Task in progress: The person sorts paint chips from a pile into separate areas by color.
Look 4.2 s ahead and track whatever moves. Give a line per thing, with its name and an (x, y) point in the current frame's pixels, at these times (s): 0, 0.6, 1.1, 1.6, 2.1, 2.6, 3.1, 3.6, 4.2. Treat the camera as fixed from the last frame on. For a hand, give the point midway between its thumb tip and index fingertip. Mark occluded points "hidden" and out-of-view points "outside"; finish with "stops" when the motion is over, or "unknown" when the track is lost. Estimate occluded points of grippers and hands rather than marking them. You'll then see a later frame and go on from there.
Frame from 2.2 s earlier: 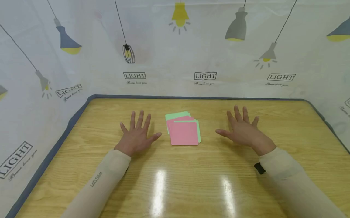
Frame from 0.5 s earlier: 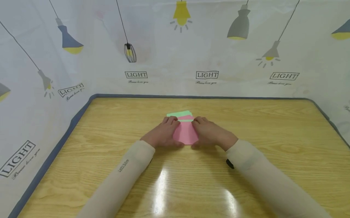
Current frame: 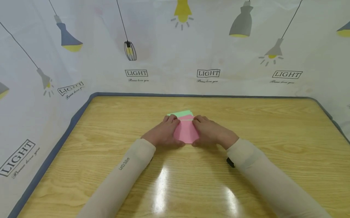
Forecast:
pink paint chip: (186, 132) (187, 132) (187, 131) (196, 130) (220, 133) (240, 145) (244, 152) stops
left hand: (183, 132) (183, 130) (184, 131) (193, 130) (214, 133) (229, 146) (233, 153) stops
right hand: (192, 131) (192, 129) (192, 130) (201, 129) (224, 132) (241, 143) (244, 152) stops

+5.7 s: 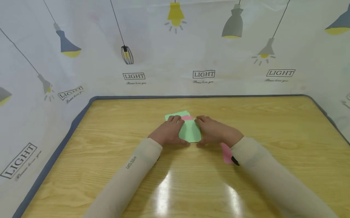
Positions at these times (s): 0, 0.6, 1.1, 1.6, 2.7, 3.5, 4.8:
light green paint chip: (189, 131) (188, 130) (188, 130) (188, 131) (170, 137) (146, 149) (138, 155)
left hand: (186, 132) (186, 131) (185, 131) (186, 133) (168, 138) (147, 149) (141, 154)
right hand: (195, 131) (193, 130) (193, 131) (193, 131) (177, 136) (156, 149) (149, 154)

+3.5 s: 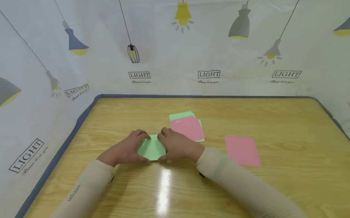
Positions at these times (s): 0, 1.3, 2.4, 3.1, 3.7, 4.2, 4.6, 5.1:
light green paint chip: (151, 148) (137, 155) (143, 151) (149, 145) stops
left hand: (152, 148) (146, 152) (152, 144) (181, 133) (185, 133) stops
right hand: (160, 147) (153, 152) (168, 141) (193, 130) (193, 131) unknown

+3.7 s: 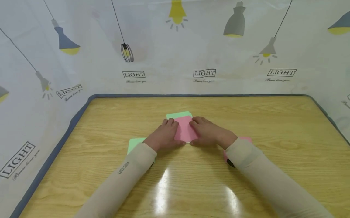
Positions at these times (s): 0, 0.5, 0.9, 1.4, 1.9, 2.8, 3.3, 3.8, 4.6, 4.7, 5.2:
pink paint chip: (185, 130) (185, 130) (185, 131) (184, 132) (187, 132) (218, 141) (237, 148) (241, 150) stops
left hand: (181, 132) (182, 132) (181, 132) (182, 133) (185, 133) (208, 141) (224, 150) (228, 151) (229, 150) (228, 150) (215, 139)

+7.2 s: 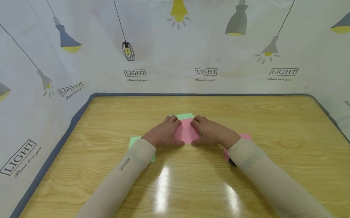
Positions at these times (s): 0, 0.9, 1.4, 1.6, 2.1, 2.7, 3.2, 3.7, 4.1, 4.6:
pink paint chip: (186, 131) (187, 132) (192, 131) (197, 132) (215, 135) (239, 144) (246, 148) (247, 149) (245, 150) (240, 149)
left hand: (183, 132) (184, 132) (189, 132) (193, 132) (208, 134) (227, 144) (233, 148) (234, 149) (231, 148) (220, 139)
right hand: (191, 131) (191, 133) (197, 132) (202, 132) (217, 134) (237, 143) (242, 148) (242, 149) (241, 147) (231, 140)

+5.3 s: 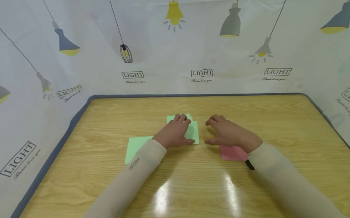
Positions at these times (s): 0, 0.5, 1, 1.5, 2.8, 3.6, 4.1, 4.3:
light green paint chip: (190, 132) (182, 133) (181, 133) (180, 131) (181, 132) (162, 135) (143, 144) (141, 145)
left hand: (192, 131) (181, 131) (181, 132) (181, 132) (182, 133) (164, 136) (146, 143) (143, 144)
right hand: (205, 132) (195, 131) (191, 132) (189, 131) (189, 133) (174, 136) (157, 143) (154, 145)

